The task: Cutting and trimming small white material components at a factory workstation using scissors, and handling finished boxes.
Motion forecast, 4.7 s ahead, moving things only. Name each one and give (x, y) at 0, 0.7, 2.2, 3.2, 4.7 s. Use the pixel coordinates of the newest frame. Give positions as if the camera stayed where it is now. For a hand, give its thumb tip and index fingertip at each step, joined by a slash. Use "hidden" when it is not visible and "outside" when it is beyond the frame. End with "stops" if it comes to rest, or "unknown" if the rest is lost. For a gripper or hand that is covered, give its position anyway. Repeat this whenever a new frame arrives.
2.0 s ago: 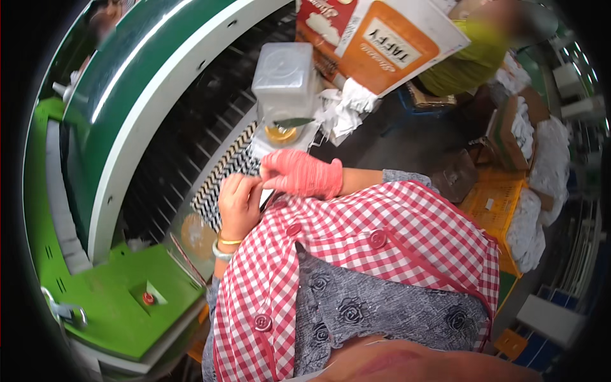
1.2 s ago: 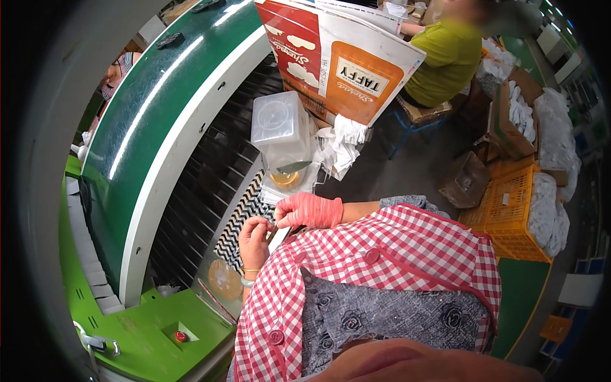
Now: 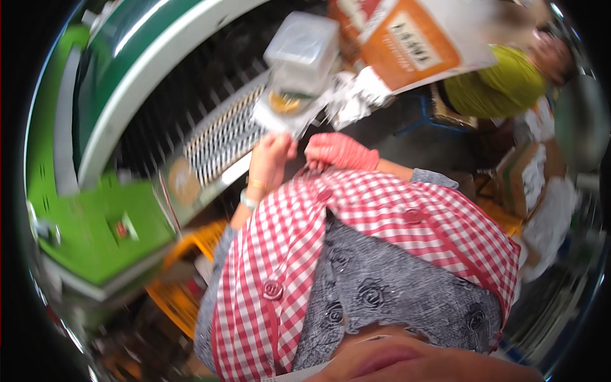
orange-handled scissors: hidden hidden (220, 209) hidden (257, 157)
taped cardboard cover with pink print: hidden (208, 244) (231, 238) (233, 204) hidden
left hand: (287, 138)/(287, 142) (235, 187)/(239, 182) (249, 235)/(246, 233) (241, 220)/(235, 214) (203, 177)/(212, 174)
right hand: (309, 152)/(310, 161) (263, 206)/(266, 210) (227, 224)/(224, 223) (242, 197)/(244, 198) (254, 197)/(249, 157)

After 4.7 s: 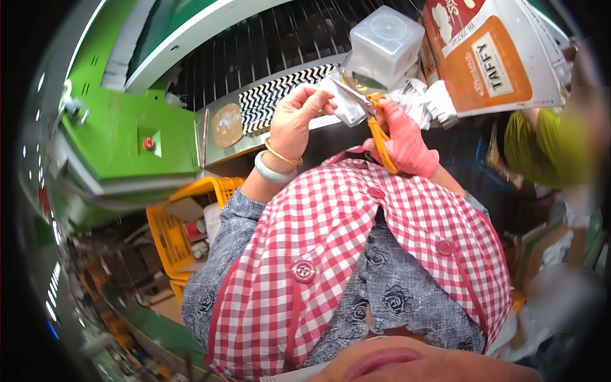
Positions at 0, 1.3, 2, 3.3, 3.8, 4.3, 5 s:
left hand: (322, 97)/(331, 100) (358, 98)/(361, 92) (355, 101)/(358, 96) (356, 92)/(359, 92) (350, 97)/(353, 96) (344, 105)/(347, 108) (344, 113)/(343, 113)
right hand: (362, 147)/(374, 104) (383, 142)/(396, 105) (378, 144)/(388, 108) (373, 136)/(383, 103) (371, 142)/(383, 107) (367, 143)/(374, 114) (369, 146)/(379, 113)

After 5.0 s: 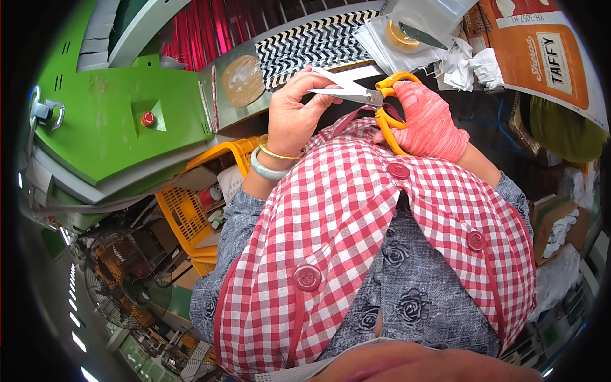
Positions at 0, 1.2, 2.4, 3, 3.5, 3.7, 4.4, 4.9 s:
orange-handled scissors: (375, 98) (371, 102) (377, 107) (379, 108) (379, 106) (379, 97) (385, 90) (384, 81)
left hand: (336, 94)/(335, 94) (333, 93)/(332, 97) (337, 104)/(332, 97) (334, 103)/(331, 101) (336, 98)/(330, 93) (336, 90)/(328, 88) (343, 74)/(348, 76) (340, 64)/(358, 71)
right hand: (378, 136)/(389, 89) (372, 139)/(380, 97) (386, 138)/(390, 97) (385, 136)/(388, 100) (383, 140)/(387, 99) (380, 132)/(387, 89) (386, 118)/(402, 77) (385, 109)/(402, 74)

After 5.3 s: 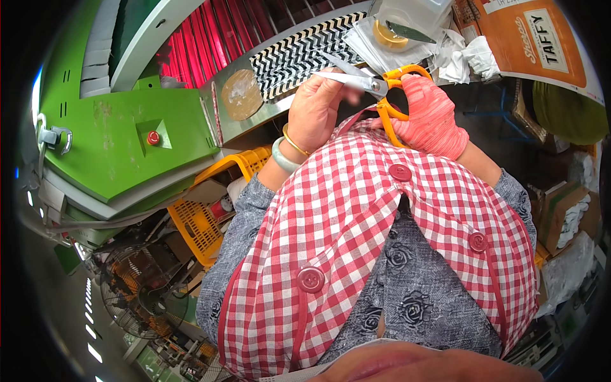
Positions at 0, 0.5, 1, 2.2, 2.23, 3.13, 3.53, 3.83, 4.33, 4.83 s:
orange-handled scissors: (379, 89) (381, 88) (383, 90) (384, 93) (384, 93) (383, 93) (384, 97) (384, 99) (388, 100) (390, 99)
left hand: (336, 76)/(352, 79) (338, 73)/(355, 78) (343, 72)/(359, 84) (348, 77)/(357, 90) (348, 77)/(357, 91) (342, 79)/(353, 90) (342, 80)/(355, 92) (344, 81)/(356, 96) (349, 84)/(357, 100) (352, 87)/(358, 98)
right hand: (382, 116)/(398, 82) (382, 123)/(396, 82) (380, 131)/(398, 84) (382, 133)/(399, 88) (383, 133)/(399, 88) (383, 126)/(400, 87) (388, 127)/(398, 91) (386, 130)/(394, 93) (391, 134)/(400, 94) (392, 131)/(405, 93)

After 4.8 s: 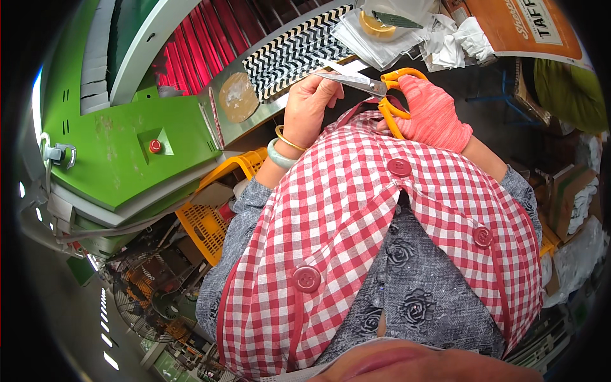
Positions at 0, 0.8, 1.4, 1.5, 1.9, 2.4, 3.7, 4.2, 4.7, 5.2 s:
orange-handled scissors: (379, 89) (380, 90) (378, 88) (378, 88) (379, 91) (380, 93) (379, 84) (363, 96) (358, 95) (367, 87)
left hand: (336, 78)/(344, 89) (336, 78)/(342, 91) (330, 79)/(337, 82) (331, 79)/(337, 83) (334, 81)/(337, 91) (334, 83)/(339, 92) (328, 94)/(325, 80) (304, 119)/(303, 104) (291, 113)/(289, 105) (321, 114)/(323, 106)
right hand: (383, 122)/(394, 82) (384, 123)/(392, 82) (385, 120)/(396, 79) (385, 121)/(397, 79) (387, 123)/(396, 80) (385, 124)/(395, 83) (377, 111)/(384, 87) (363, 126)/(368, 101) (359, 124)/(362, 101) (370, 114)/(372, 95)

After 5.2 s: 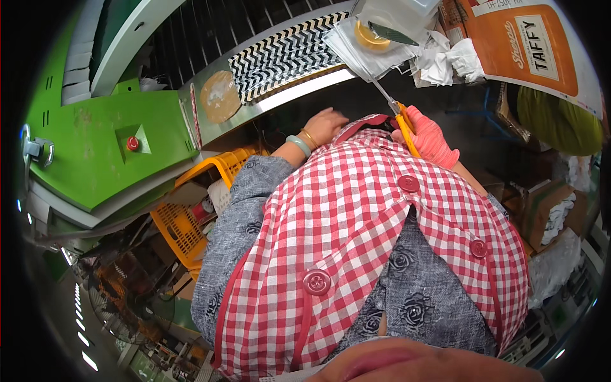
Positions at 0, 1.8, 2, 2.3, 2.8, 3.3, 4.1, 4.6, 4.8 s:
orange-handled scissors: (396, 108) (382, 123) (398, 118) (428, 103) (439, 117) (441, 119) (448, 112) (450, 119) (449, 128)
left hand: (337, 123)/(341, 116) (247, 72)/(257, 75) (237, 49)/(237, 45) (297, 57)/(308, 59) (319, 104)/(323, 118) (321, 126)/(326, 136) (361, 52)/(368, 79) (384, 74)/(384, 71) (387, 84)/(388, 81)
right hand: (395, 133)/(398, 115) (377, 145)/(382, 134) (390, 138)/(393, 129) (428, 136)/(419, 127) (442, 155)/(426, 132) (446, 159)/(429, 132) (437, 146)/(439, 114) (442, 151)/(456, 111) (450, 159)/(457, 121)

